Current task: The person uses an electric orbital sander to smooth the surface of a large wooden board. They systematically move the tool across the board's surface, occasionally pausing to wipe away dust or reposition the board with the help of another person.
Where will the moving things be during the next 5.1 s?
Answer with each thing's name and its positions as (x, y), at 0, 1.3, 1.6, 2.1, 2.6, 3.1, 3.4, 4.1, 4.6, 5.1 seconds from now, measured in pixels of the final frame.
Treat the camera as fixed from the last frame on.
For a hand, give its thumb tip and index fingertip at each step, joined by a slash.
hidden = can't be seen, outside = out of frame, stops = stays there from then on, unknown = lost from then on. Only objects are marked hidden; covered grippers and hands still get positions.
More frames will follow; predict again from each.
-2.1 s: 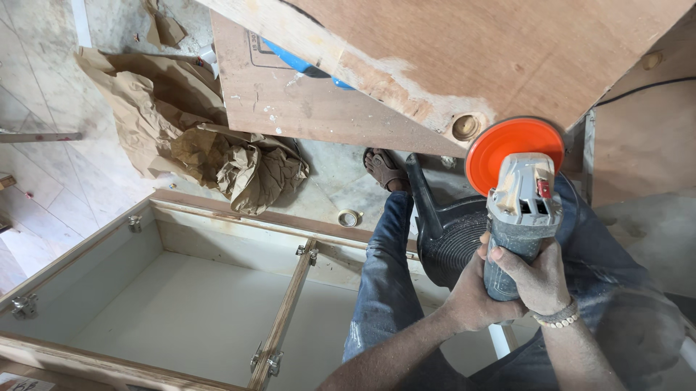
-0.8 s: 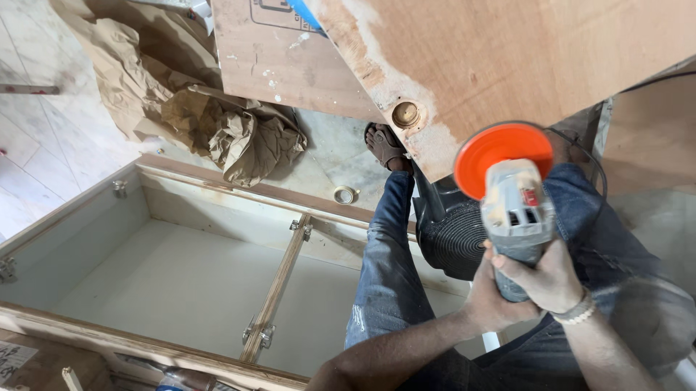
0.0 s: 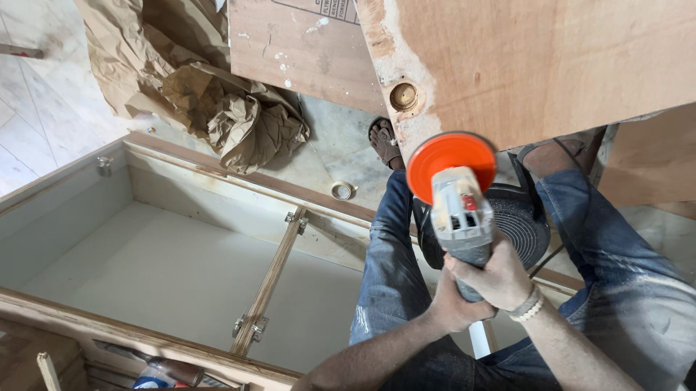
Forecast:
grey electric sander with orange disc: (461, 215) (523, 210) (537, 211) (573, 211) (614, 213) (512, 217) (553, 216) (635, 221) (572, 211) (493, 188)
large plywood board with hinge holes: (517, 60) (517, 60) (517, 60) (517, 60) (517, 60) (517, 60) (517, 60) (438, 55) (417, 26) (417, 23)
left hand: (496, 306)/(488, 262) (546, 309)/(528, 255) (555, 311)/(538, 253) (578, 313)/(563, 254) (594, 318)/(574, 254) (536, 308)/(526, 260) (565, 313)/(551, 255) (451, 155)/(436, 151) (332, 110)/(326, 94) (322, 172)/(318, 162)
right hand: (451, 264)/(451, 243) (504, 260)/(504, 240) (516, 259)/(519, 236) (546, 257)/(546, 234) (578, 260)/(581, 230) (498, 264)/(499, 244) (527, 263)/(528, 244) (596, 268)/(609, 225) (542, 260)/(548, 212) (474, 239)/(473, 194)

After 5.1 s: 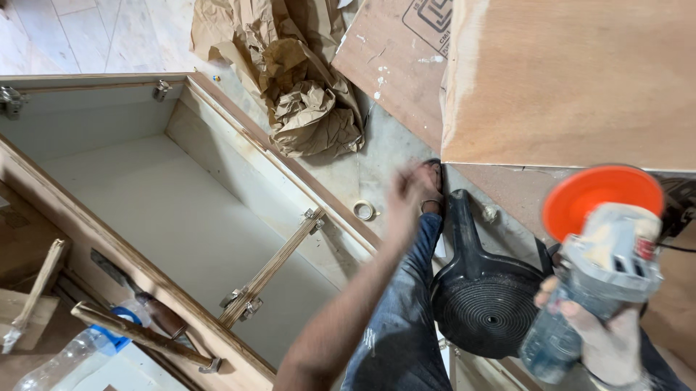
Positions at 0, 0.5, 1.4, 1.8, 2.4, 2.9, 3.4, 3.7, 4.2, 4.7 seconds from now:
grey electric sander with orange disc: (604, 266) (485, 196) (518, 212) (561, 215) (504, 214) (554, 217) (601, 232) (458, 205) (555, 221) (595, 229)
left hand: (425, 178)/(419, 166) (496, 301)/(494, 270) (527, 317)/(524, 279) (551, 323)/(545, 272) (519, 315)/(521, 283) (556, 328)/(555, 297) (582, 344)/(578, 316) (486, 306)/(490, 280) (551, 326)/(555, 291) (581, 337)/(580, 302)
right hand: (564, 304)/(572, 262) (463, 239)/(466, 221) (493, 255)/(493, 242) (528, 256)/(531, 238) (482, 255)/(486, 235) (525, 261)/(525, 246) (559, 271)/(561, 252) (448, 250)/(462, 217) (523, 261)/(528, 245) (561, 267)/(565, 249)

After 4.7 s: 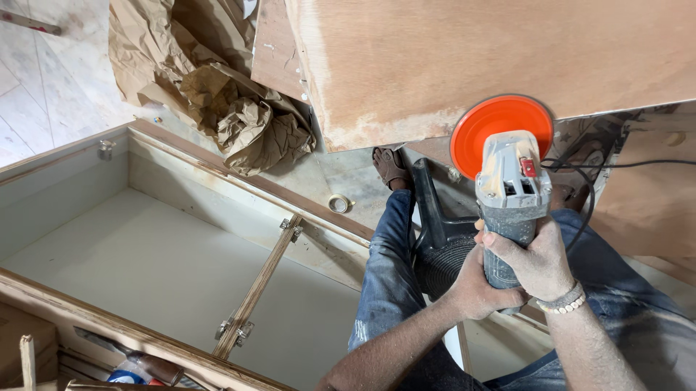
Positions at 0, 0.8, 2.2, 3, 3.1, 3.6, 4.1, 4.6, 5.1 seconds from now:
grey electric sander with orange disc: (511, 188) (589, 198) (477, 203) outside (674, 170) (503, 189) (592, 182) (646, 177) outside
left hand: (526, 297)/(521, 261) (576, 321)/(566, 252) (518, 302)/(515, 268) (645, 291)/(637, 243) (629, 294)/(622, 256) (539, 290)/(532, 258) (609, 287)/(599, 261) (652, 287)/(638, 263) outside/(680, 249)
right hand: (487, 237)/(489, 216) (550, 251)/(549, 230) (468, 254)/(473, 230) (649, 210)/(644, 198) (629, 221)/(629, 194) (491, 238)/(495, 216) (570, 230)/(568, 213) (624, 223)/(620, 205) (681, 216)/(674, 201)

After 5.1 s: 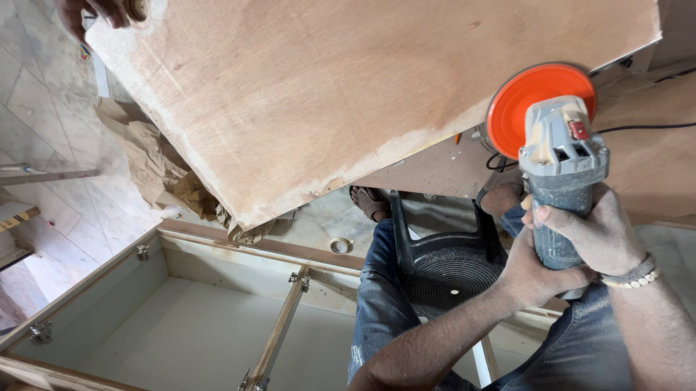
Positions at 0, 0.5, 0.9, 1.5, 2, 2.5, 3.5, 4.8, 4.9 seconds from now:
grey electric sander with orange disc: (560, 160) (633, 145) (629, 213) (423, 258) (375, 260) (313, 222) (377, 263) (376, 267) (389, 271)
large plywood board with hinge holes: (343, 76) (343, 76) (347, 80) (362, 142) stops
left hand: (591, 275)/(569, 238) (629, 268)/(597, 218) (340, 170)/(346, 173) (376, 314)/(380, 284) (333, 261)/(344, 250) (339, 322)/(338, 269) (400, 360)/(392, 297) (410, 359)/(396, 306) (419, 364)/(403, 309)
right hand: (540, 211)/(537, 196) (601, 198)/(598, 176) (593, 265)/(596, 219) (398, 299)/(402, 277) (356, 304)/(365, 268) (292, 269)/(300, 253) (362, 309)/(367, 287) (363, 316)/(367, 295) (376, 318)/(379, 300)

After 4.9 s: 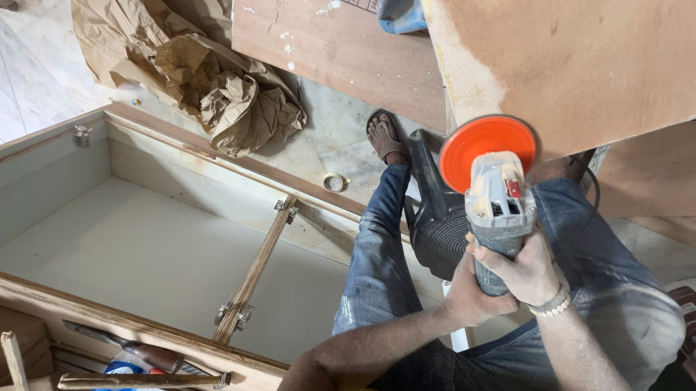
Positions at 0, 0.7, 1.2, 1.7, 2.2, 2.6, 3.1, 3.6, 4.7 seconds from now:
grey electric sander with orange disc: (499, 204) (527, 215) (545, 214) (551, 222) (549, 213) (480, 200) (513, 203) (540, 205) (489, 209)
left hand: (521, 302)/(500, 247) (546, 315)/(528, 255) (558, 315)/(537, 254) (561, 318)/(544, 264) (561, 313)/(538, 256) (519, 293)/(501, 253) (536, 300)/(515, 244) (553, 305)/(538, 253) (515, 295)/(510, 262)
right hand: (477, 250)/(477, 233) (502, 264)/(503, 240) (518, 264)/(519, 242) (523, 268)/(524, 247) (523, 261)/(524, 237) (469, 250)/(469, 229) (493, 250)/(495, 228) (515, 251)/(515, 230) (476, 253)/(479, 232)

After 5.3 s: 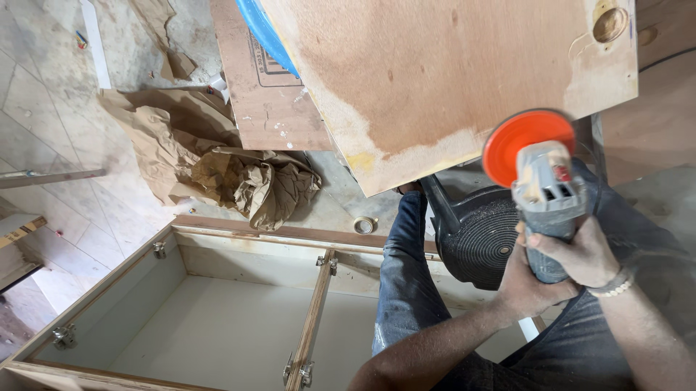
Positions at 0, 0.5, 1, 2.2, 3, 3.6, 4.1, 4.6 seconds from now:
grey electric sander with orange disc: (547, 192) (571, 201) (474, 228) (459, 224) (472, 224) (610, 228) outside outside
large plywood board with hinge holes: (446, 71) (406, 65) (359, 78) (362, 96) (362, 96) (344, 51) (272, 2) (279, 1)
left hand: (577, 289)/(555, 247) (337, 173)/(343, 171) (230, 161)/(250, 158) (499, 312)/(494, 283) (505, 318)/(499, 280) (394, 152)/(396, 155) (345, 214)/(343, 203) (414, 268)/(317, 228)
right hand: (532, 239)/(529, 219) (547, 249)/(546, 215) (463, 274)/(458, 246) (451, 270)/(450, 253) (464, 270)/(463, 251) (582, 271)/(571, 236) (664, 346)/(651, 294) outside

